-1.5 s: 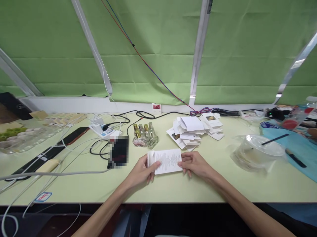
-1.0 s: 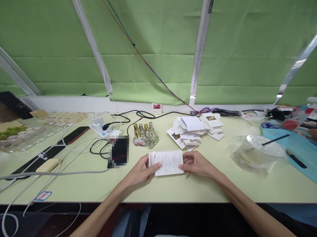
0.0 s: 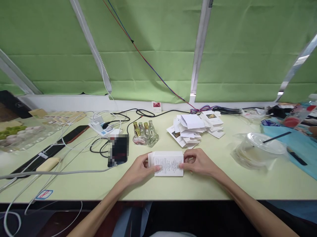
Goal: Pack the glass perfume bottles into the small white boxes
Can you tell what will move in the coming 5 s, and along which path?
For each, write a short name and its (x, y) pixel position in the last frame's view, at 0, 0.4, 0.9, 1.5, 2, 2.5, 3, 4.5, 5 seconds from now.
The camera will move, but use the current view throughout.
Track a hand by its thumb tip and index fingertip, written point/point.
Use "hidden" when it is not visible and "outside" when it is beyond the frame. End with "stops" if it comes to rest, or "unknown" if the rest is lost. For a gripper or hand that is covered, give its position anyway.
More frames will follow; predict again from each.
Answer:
left hand: (162, 166)/(162, 157) (162, 165)/(161, 158) (161, 166)/(160, 159) (147, 164)/(159, 160) (151, 168)/(161, 159) (167, 173)/(165, 149) (167, 172)/(165, 150) (157, 165)/(161, 160) (157, 166)/(161, 159)
right hand: (178, 168)/(183, 167) (179, 167)/(183, 167) (178, 167)/(181, 162) (185, 161)/(179, 151) (182, 157)/(179, 152) (183, 157)/(180, 151) (187, 157)/(183, 152) (175, 174)/(177, 150) (177, 172)/(177, 151)

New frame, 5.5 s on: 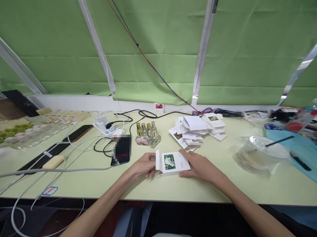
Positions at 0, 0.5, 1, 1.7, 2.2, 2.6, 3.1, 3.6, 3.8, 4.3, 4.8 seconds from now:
white box with flower picture: (174, 163) (174, 162) (176, 162) (184, 162) (195, 161) (197, 159) stops
round clear glass perfume bottle: hidden hidden hidden hidden (168, 161) (167, 154) (161, 143) (161, 143) (161, 143) (162, 144) (160, 141)
left hand: (160, 167)/(164, 162) (159, 168)/(157, 161) (163, 167)/(167, 167) (167, 166)/(171, 166) (159, 158)/(155, 158) (160, 146)/(157, 146) (162, 133)/(163, 131) (161, 132)/(161, 130) (161, 133)/(162, 133) (162, 137)/(162, 134) (172, 158)/(168, 157)
right hand: (182, 174)/(179, 154) (183, 175)/(180, 154) (184, 176)/(182, 155) (194, 176)/(189, 153) (207, 175)/(202, 152) stops

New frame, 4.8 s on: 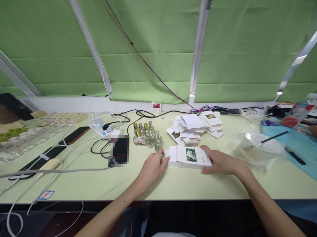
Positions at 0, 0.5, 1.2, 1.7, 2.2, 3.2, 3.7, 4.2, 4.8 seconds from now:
white box with flower picture: (194, 157) (200, 160) (213, 99) (189, 128) (188, 130) (188, 129) (189, 129) (191, 123) (193, 116)
white cardboard box insert: (172, 155) (174, 160) (194, 121) hidden hidden hidden hidden hidden hidden
pile of white cardboard boxes: (193, 128) (193, 128) (193, 128) (193, 128) (193, 128) (193, 128) (193, 128) (190, 125) (190, 122)
small silver cap: (163, 118) (163, 118) hidden hidden hidden (158, 130) hidden hidden (165, 142)
left hand: (169, 157)/(166, 157) (175, 159)/(166, 164) (190, 115)/(188, 119) unknown
right hand: (204, 171)/(201, 151) (212, 175)/(205, 151) (217, 109)/(217, 113) (198, 134)/(192, 128) (198, 136)/(191, 130) (198, 136)/(192, 129) (199, 136)/(193, 128) (194, 134)/(194, 124) unknown

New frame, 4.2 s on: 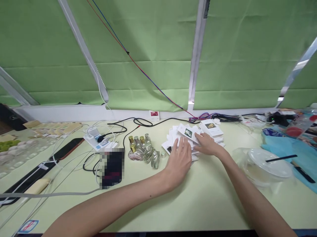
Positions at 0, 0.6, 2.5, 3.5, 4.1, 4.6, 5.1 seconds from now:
white box with flower picture: (191, 134) (193, 128) (179, 124) hidden hidden hidden hidden
pile of white cardboard boxes: (190, 140) (190, 137) (181, 130) (175, 129) stops
left hand: (186, 161)/(188, 144) (194, 166)/(202, 135) (179, 137)/(177, 125) (172, 125)/(164, 119) unknown

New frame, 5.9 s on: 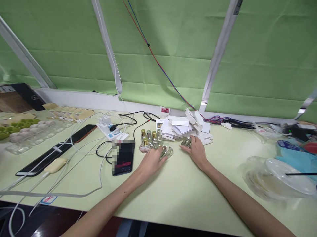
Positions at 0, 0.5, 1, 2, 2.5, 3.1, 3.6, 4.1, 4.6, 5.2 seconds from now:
round clear glass perfume bottle: (166, 153) (180, 154) (181, 154) (182, 152) (182, 150) (177, 147) stops
pinkish glass perfume bottle: (145, 149) (145, 149) (145, 149) (145, 149) (145, 149) (145, 149) (147, 150) (150, 151) (171, 168) (183, 161)
gold perfume cap: (146, 141) (146, 141) (146, 141) (146, 141) (146, 141) (146, 141) (146, 142) (147, 143) (169, 159) (188, 153)
left hand: (166, 157)/(164, 153) (181, 158)/(179, 155) (182, 158)/(178, 159) (181, 154)/(183, 151) (181, 154)/(182, 145) (177, 149)/(176, 138) (155, 137)/(150, 130) (150, 145)/(148, 141) (171, 164)/(168, 155) (186, 163)/(187, 165)
right hand: (181, 144)/(188, 137) (186, 143)/(196, 134) (194, 141)/(193, 140) (184, 147)/(181, 144) (186, 143)/(181, 139) (191, 149)/(188, 144) (178, 156)/(177, 160) (171, 180)/(174, 190) (177, 162)/(175, 158) (184, 156)/(188, 159)

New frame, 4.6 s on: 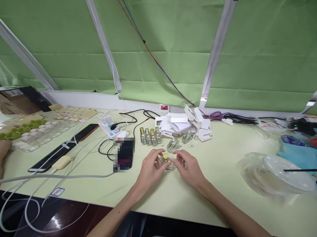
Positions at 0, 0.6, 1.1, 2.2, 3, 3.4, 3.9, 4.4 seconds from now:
pinkish glass perfume bottle: (167, 165) (180, 158) (186, 149) (189, 145) stops
gold perfume cap: (165, 157) (184, 151) (191, 136) (203, 141) (200, 141) stops
yellowish glass perfume bottle: (143, 139) (143, 139) (143, 139) (144, 139) (159, 158) (168, 161) (176, 154) (178, 152)
gold perfume cap: (142, 130) (142, 130) (142, 130) (142, 130) (159, 151) (172, 153) (193, 135) (197, 146)
left hand: (168, 161)/(165, 152) (183, 160)/(184, 162) (190, 149)/(187, 150) (143, 134)/(141, 125) (162, 159)/(161, 146) (174, 161)/(175, 159) (181, 156)/(178, 149) (180, 146)/(180, 147)
right hand: (173, 159)/(172, 155) (181, 153)/(185, 156) (192, 137)/(190, 141) (203, 142)/(202, 138) (167, 153)/(167, 152) (172, 154)/(175, 157) (193, 137)/(190, 136) (198, 149)/(195, 144)

